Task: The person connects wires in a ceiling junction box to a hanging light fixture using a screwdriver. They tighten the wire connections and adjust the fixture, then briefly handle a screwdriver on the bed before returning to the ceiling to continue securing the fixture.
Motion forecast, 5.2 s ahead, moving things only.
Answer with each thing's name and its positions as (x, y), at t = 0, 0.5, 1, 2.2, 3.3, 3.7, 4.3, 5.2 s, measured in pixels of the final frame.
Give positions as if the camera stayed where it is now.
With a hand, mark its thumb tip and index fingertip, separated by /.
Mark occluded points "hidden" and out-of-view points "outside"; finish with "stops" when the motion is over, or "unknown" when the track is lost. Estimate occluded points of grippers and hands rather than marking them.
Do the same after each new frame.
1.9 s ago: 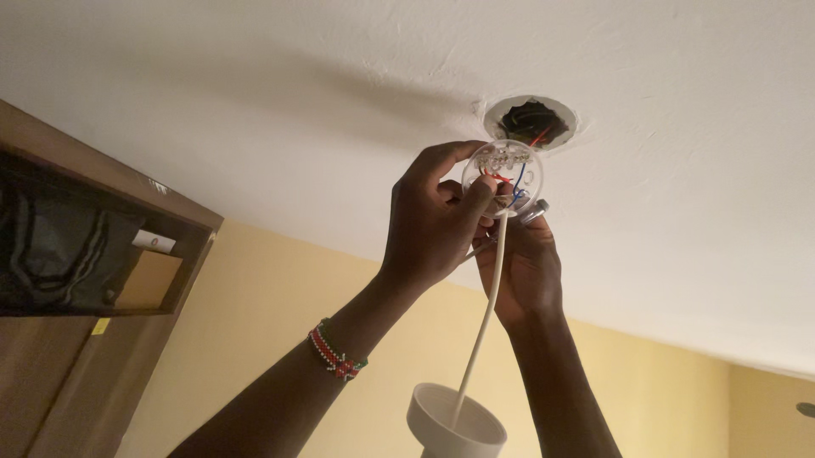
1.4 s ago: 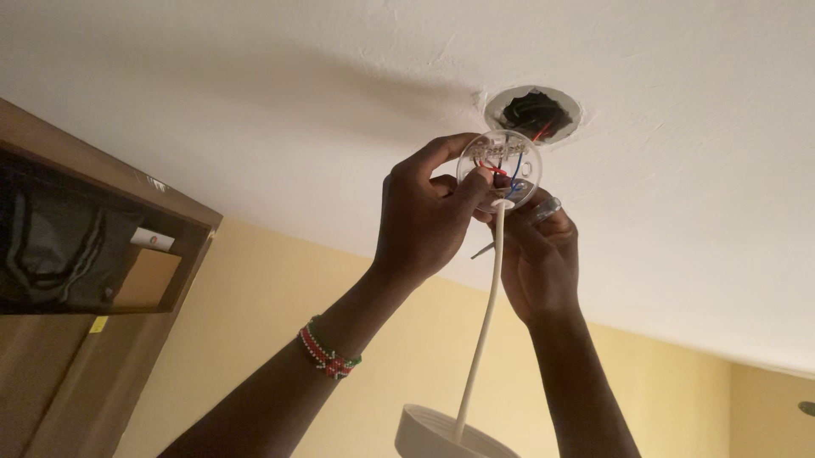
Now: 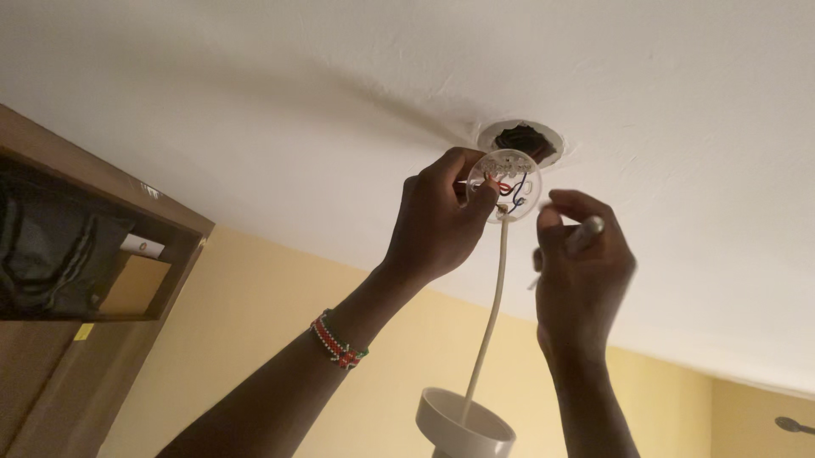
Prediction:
pendant light fixture with clear round terminal base: (504, 186) (502, 181) (501, 184) (499, 169) (504, 170) (506, 168) (509, 163) (497, 155)
clear-handled tester screwdriver: (569, 244) (561, 238) (562, 235) (548, 219) (531, 213) (513, 230) (564, 221) (544, 197)
left hand: (498, 179)/(491, 164) (493, 178)/(488, 166) (491, 184)/(491, 176) (489, 166)/(486, 157) (500, 155)/(499, 127) (497, 149)/(503, 129) (510, 164)/(515, 115) (490, 149)/(490, 109)
right hand: (542, 212)/(550, 201) (520, 204)/(522, 198) (522, 199)/(534, 195) (510, 187)/(513, 176) (511, 179)/(509, 185) (517, 187)/(520, 192) (529, 179)/(537, 181) (518, 171)/(520, 157)

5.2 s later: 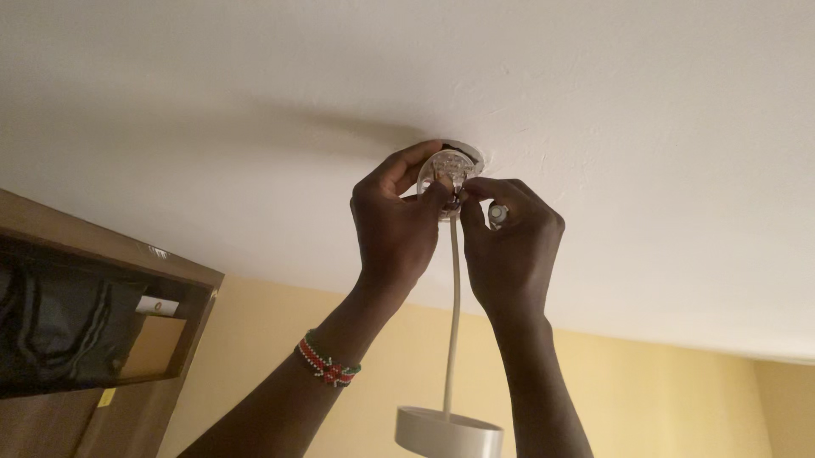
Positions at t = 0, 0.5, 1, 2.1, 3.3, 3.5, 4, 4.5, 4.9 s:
left hand: (442, 180)/(437, 146) (441, 175)/(443, 148) (436, 172)/(436, 146) (433, 177)/(427, 152) (425, 168)/(418, 143) (427, 169)/(420, 146) (447, 173)/(451, 140) (455, 186)/(456, 150) (448, 189)/(463, 151)
right hand: (469, 196)/(469, 183) (467, 192)/(468, 186) (454, 188)/(454, 186) (453, 193)/(454, 184) (452, 170)/(477, 178) (454, 172)/(462, 178) (465, 183)/(470, 187) (467, 195)/(476, 189) (468, 198)/(469, 198)

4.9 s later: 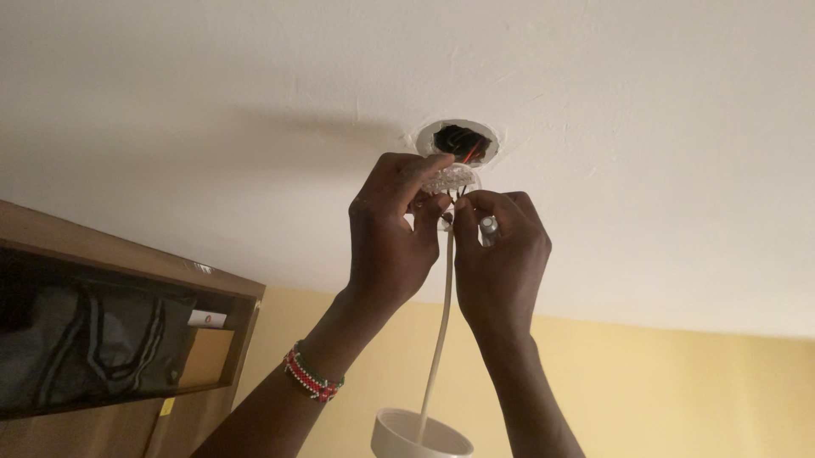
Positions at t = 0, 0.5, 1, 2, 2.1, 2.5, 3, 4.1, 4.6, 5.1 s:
clear-handled tester screwdriver: (488, 229) (490, 225) (478, 211) (458, 208) (459, 207) (462, 212) (507, 207) (509, 225) (515, 224) (555, 250)
left hand: (441, 193)/(450, 152) (439, 194)/(442, 166) (442, 187)/(431, 152) (444, 191)/(435, 159) (448, 195)/(436, 159) (439, 195)/(435, 158) (431, 185)/(428, 151) (463, 200)/(453, 157) (462, 208)/(453, 164) (460, 220)/(450, 170)
right hand: (463, 201)/(464, 201) (455, 201)/(458, 209) (459, 191)/(465, 199) (471, 199)/(476, 194) (467, 198)/(470, 193) (448, 190)/(471, 198) (457, 192)/(461, 183) (460, 198)/(479, 195) (470, 197)/(478, 202) (555, 192)/(541, 232)

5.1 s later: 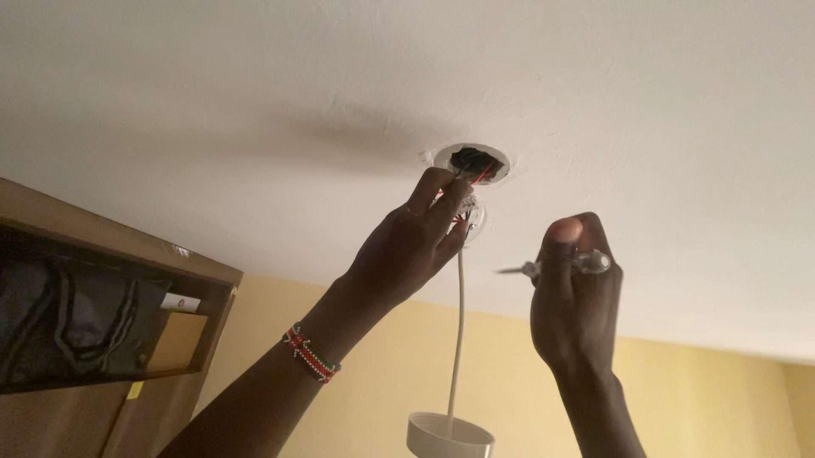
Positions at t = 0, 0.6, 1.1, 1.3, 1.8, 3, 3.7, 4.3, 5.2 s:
pendant light fixture with clear round terminal base: (462, 216) (461, 222) (461, 232) (461, 232) (464, 236) (463, 239) stops
clear-handled tester screwdriver: (558, 267) (532, 260) (517, 256) (515, 256) (510, 251) (507, 255) (515, 251) (510, 252) (511, 257)
left hand: (468, 229)/(464, 181) (462, 239)/(467, 200) (462, 243)/(467, 208) (462, 244)/(466, 212) (465, 248)/(470, 215) (467, 250)/(473, 218) (465, 250)/(469, 218) (463, 247)/(467, 219) (464, 251)/(468, 225)
right hand: (567, 215)/(544, 249) (528, 263)/(536, 247) (521, 263)/(523, 251) (515, 261)/(521, 252) (517, 260)/(516, 247) (503, 267)/(507, 252) (510, 263)/(519, 246) stops

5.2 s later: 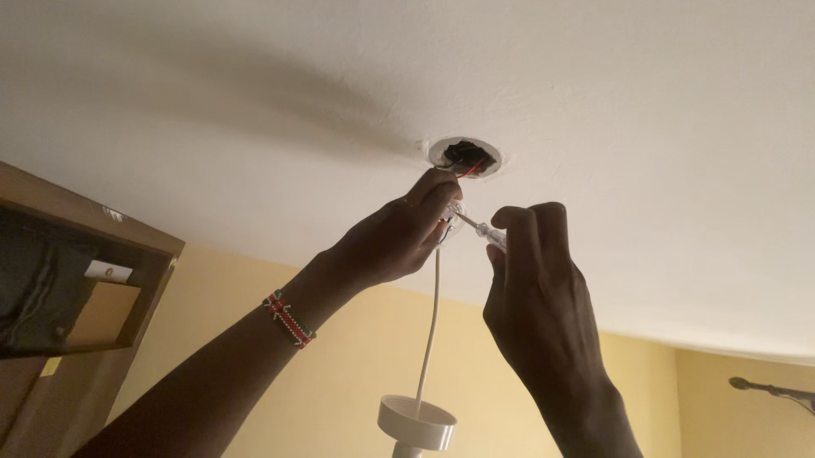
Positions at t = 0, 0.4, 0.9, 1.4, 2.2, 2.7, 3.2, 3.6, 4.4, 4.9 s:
right hand: (494, 248)/(501, 225) (492, 235)/(505, 246) (495, 258)/(504, 238) (494, 236)/(505, 247) (504, 255)/(502, 239) (500, 254)/(497, 242) (490, 241)/(501, 251) (489, 244)/(501, 246) (491, 238)/(510, 249) (490, 250)/(499, 251)

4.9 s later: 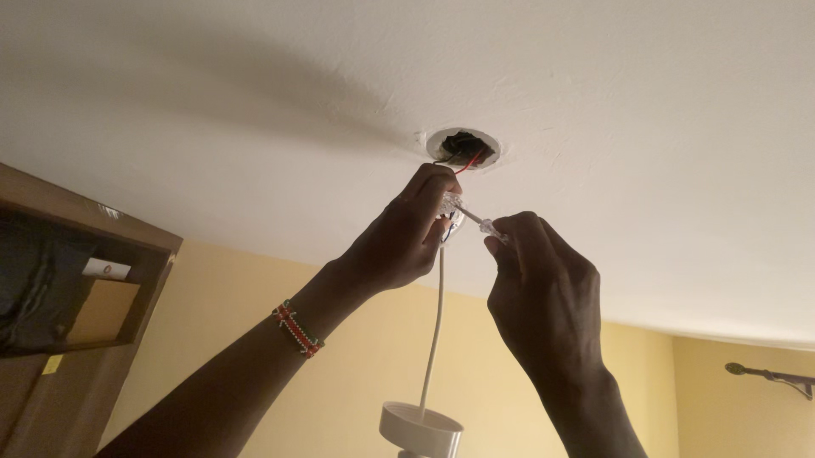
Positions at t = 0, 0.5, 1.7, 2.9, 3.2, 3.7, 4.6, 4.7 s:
clear-handled tester screwdriver: (495, 233) (497, 238) (497, 228) (489, 228) (485, 223) (480, 220) (483, 226) (484, 226)
left hand: (445, 223)/(456, 192) (444, 221)/(456, 186) (440, 222)/(452, 189) (436, 202)/(428, 184) (434, 199)/(428, 181) (434, 202)/(429, 181) (428, 206)/(427, 191) (430, 207)/(428, 192)
right hand: (493, 237)/(503, 237) (488, 243)/(505, 235) (500, 224)/(514, 246) (496, 245)/(496, 231) (492, 240)/(491, 227) (490, 234)/(483, 228) (484, 229)/(497, 231) (484, 228)/(499, 233)

